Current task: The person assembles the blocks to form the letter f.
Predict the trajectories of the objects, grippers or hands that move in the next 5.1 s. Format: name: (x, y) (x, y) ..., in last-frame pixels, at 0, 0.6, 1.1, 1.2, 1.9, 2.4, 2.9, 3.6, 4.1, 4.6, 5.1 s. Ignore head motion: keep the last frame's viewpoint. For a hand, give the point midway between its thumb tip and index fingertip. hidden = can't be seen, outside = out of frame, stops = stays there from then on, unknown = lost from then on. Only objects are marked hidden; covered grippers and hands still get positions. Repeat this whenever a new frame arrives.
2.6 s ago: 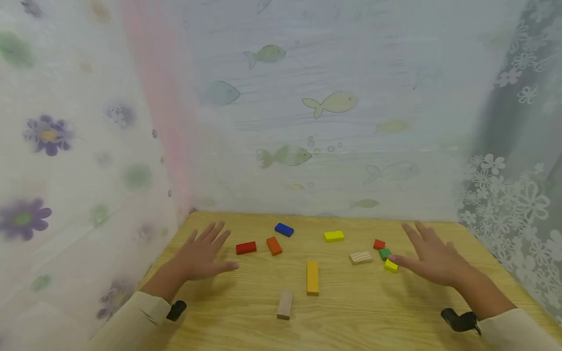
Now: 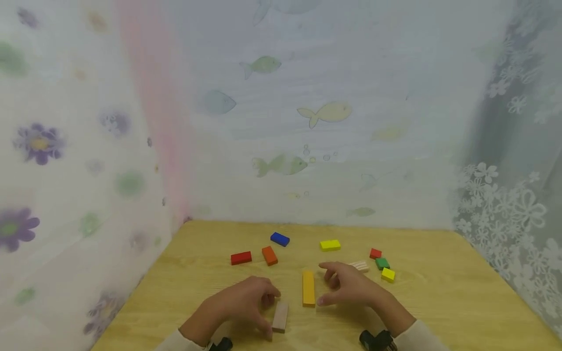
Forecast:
plain beige wooden block: (280, 316) (280, 316) (280, 316) (280, 316) (285, 316) (295, 324) (303, 332) (306, 337) stops
long amber-yellow block: (308, 289) (308, 289) (308, 289) (308, 289) (310, 289) (307, 291) (306, 297) (308, 302) stops
left hand: (276, 315) (275, 319) (277, 320) (277, 320) (281, 318) (291, 325) (298, 337) (301, 346) stops
right hand: (315, 281) (309, 286) (308, 288) (308, 288) (308, 288) (307, 290) (307, 295) (308, 300) stops

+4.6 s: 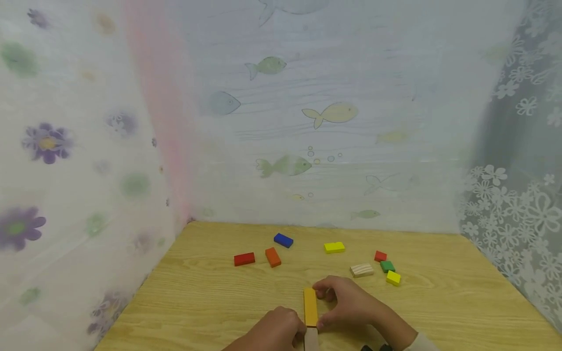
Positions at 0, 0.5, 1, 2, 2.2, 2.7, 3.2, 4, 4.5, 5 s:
left hand: (304, 350) (304, 350) (303, 349) outside (303, 349) (304, 349) (303, 349) (281, 286) (273, 257) (269, 257)

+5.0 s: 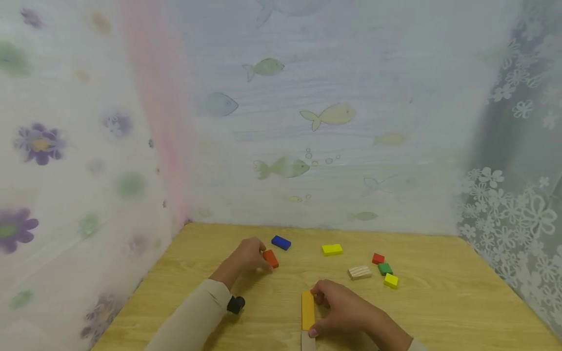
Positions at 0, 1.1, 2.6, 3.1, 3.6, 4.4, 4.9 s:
red-orange block: (271, 258) (273, 258) (292, 264) (299, 270) (303, 275) stops
left hand: (267, 260) (269, 264) (289, 265) (295, 271) (299, 278) (301, 277) (297, 269)

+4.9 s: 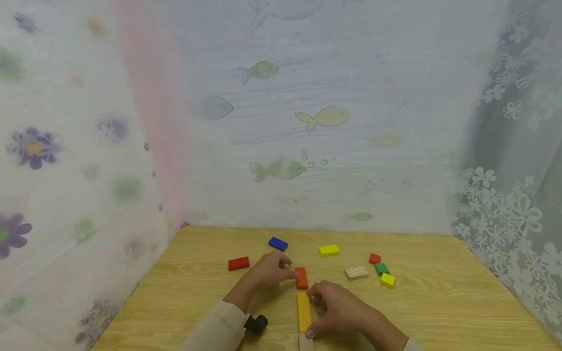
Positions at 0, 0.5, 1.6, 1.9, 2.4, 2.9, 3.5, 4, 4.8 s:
left hand: (294, 270) (296, 275) (298, 281) (298, 282) stops

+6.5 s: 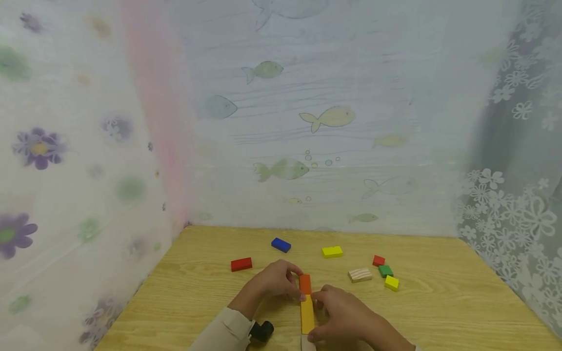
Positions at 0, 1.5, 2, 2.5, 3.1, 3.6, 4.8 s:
right hand: (307, 319) (304, 316) (315, 298) (336, 271) (352, 263) (356, 270) (355, 276)

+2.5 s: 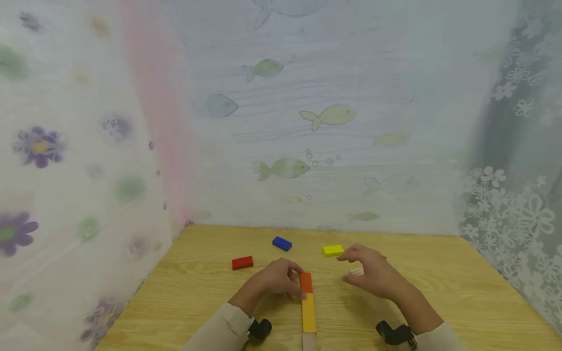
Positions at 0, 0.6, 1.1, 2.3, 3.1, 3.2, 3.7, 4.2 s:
striped wood-grain block: (358, 272) (358, 272) (360, 272) (358, 273) (351, 270) (349, 270) (342, 269) (333, 272)
right hand: (337, 270) (353, 262) (357, 269) (356, 275) (347, 271) (345, 271) (338, 272) (329, 274)

